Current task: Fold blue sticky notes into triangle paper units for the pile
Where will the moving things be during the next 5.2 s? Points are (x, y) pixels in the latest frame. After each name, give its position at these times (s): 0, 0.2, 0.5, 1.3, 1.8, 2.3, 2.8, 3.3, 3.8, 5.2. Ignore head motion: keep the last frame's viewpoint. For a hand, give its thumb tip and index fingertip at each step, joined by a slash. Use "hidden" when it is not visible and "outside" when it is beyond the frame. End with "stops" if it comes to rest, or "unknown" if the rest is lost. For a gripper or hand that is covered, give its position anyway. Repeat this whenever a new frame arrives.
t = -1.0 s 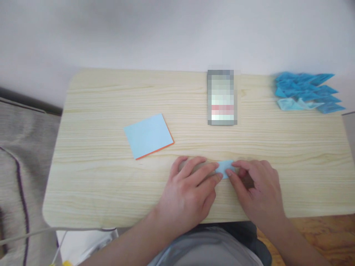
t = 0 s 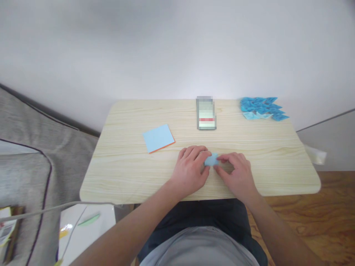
light blue folded sticky note: (212, 160) (212, 157) (214, 158) (209, 160) (208, 159) (208, 158) (208, 158) (208, 159) (210, 160) (204, 165)
left hand: (208, 166)/(213, 157) (207, 164)/(214, 152) (207, 166)/(212, 165) (205, 167)/(205, 168) (204, 165)/(202, 167) (203, 164)/(202, 167) (203, 164)/(202, 166) (200, 166)/(204, 164) (197, 167)/(204, 165) (200, 168)/(202, 168)
right hand: (218, 166)/(219, 160) (219, 166)/(221, 154) (221, 167)/(217, 166) (215, 168)/(215, 167) (214, 167)/(215, 166) (213, 166)/(214, 166) (212, 166)/(214, 166) (212, 166)/(213, 164) (218, 165)/(216, 154) (210, 170)/(209, 168)

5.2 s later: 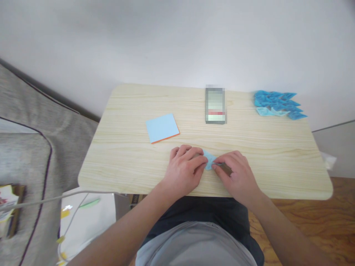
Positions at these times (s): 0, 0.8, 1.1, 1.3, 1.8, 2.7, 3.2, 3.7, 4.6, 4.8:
left hand: (206, 163)/(208, 164) (208, 167)/(206, 166) (208, 164)/(207, 166) (208, 165)/(211, 162) (209, 165)/(211, 162) (208, 166)/(210, 161) (207, 166)/(210, 161) (208, 166)/(209, 162) (204, 164)/(203, 154) (209, 166)/(208, 160)

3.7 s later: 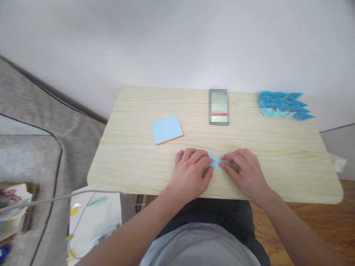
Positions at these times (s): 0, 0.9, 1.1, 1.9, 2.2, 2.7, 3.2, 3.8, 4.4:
light blue folded sticky note: (215, 161) (213, 161) (215, 161) (216, 168) (217, 170) (217, 162) (212, 163) stops
left hand: (212, 168)/(214, 164) (208, 165)/(207, 155) (213, 168)/(212, 162) (214, 161)/(217, 159) (218, 161)/(220, 160) (216, 171)/(216, 162) (209, 168)/(211, 167) (208, 167)/(208, 167) (205, 166)/(203, 166)
right hand: (223, 165)/(223, 161) (222, 169)/(224, 166) (222, 168)/(223, 165) (228, 175)/(225, 160) (225, 175)/(223, 167) (227, 169)/(225, 164) (221, 171)/(216, 168) (216, 169)/(213, 166) (216, 166)/(220, 166)

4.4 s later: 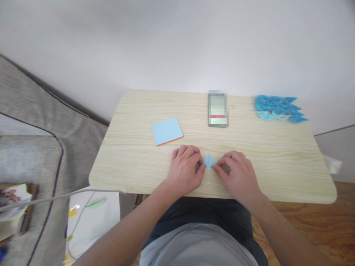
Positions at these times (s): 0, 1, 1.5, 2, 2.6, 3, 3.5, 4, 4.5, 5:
light blue folded sticky note: (209, 162) (209, 162) (212, 163) (218, 164) (215, 163) (215, 163) (217, 163) (222, 160) (224, 158) (217, 166)
left hand: (204, 166)/(202, 166) (203, 166)/(209, 157) (206, 166)/(208, 162) (211, 169)/(208, 176) (208, 166)/(205, 174) (206, 165)/(204, 175) (207, 165)/(203, 174) (211, 165)/(208, 175) (214, 166)/(214, 175) (212, 167)/(218, 164)
right hand: (215, 166)/(218, 167) (220, 166)/(219, 162) (214, 167)/(216, 169) (217, 168)/(217, 170) (224, 168)/(220, 174) (224, 168)/(223, 176) (226, 165)/(225, 175) (222, 164)/(224, 172) (220, 164)/(219, 164) (223, 166)/(221, 168)

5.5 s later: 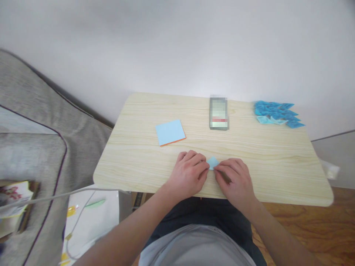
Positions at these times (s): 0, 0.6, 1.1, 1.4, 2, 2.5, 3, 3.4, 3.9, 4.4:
left hand: (207, 170)/(209, 171) (207, 166)/(207, 167) (206, 165)/(205, 166) (205, 165)/(204, 166) (207, 165)/(204, 166) (206, 165)/(203, 166) (206, 164)/(204, 165) (206, 165)/(204, 166) (202, 164)/(203, 164) (201, 165)/(212, 166)
right hand: (218, 172)/(215, 171) (221, 168)/(223, 168) (225, 169)/(225, 168) (225, 170)/(226, 166) (220, 167)/(221, 166) (220, 166)/(221, 167) (219, 167)/(220, 166) (219, 168)/(221, 166) (220, 167)/(221, 166) (225, 167)/(222, 163)

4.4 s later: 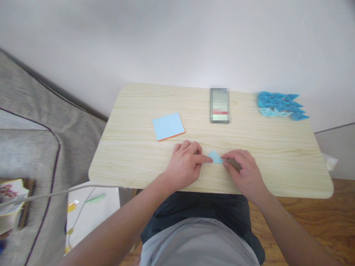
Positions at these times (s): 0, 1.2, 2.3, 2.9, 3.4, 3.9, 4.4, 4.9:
light blue folded sticky note: (215, 157) (212, 158) (215, 158) (245, 99) (253, 35) (260, 35) (263, 33) (271, 23)
left hand: (201, 160)/(213, 161) (200, 165)/(210, 163) (207, 161)/(215, 154) (246, 106)/(251, 90) (261, 11)/(250, 22) (257, 19)/(254, 26) outside/(260, 21) outside/(282, 0)
right hand: (227, 162)/(223, 158) (218, 162)/(222, 160) (228, 162)/(225, 157) (246, 105)/(247, 101) (265, 38)/(265, 29) (272, 38)/(282, 10) (267, 43)/(280, 12) (285, 30)/(287, 17)

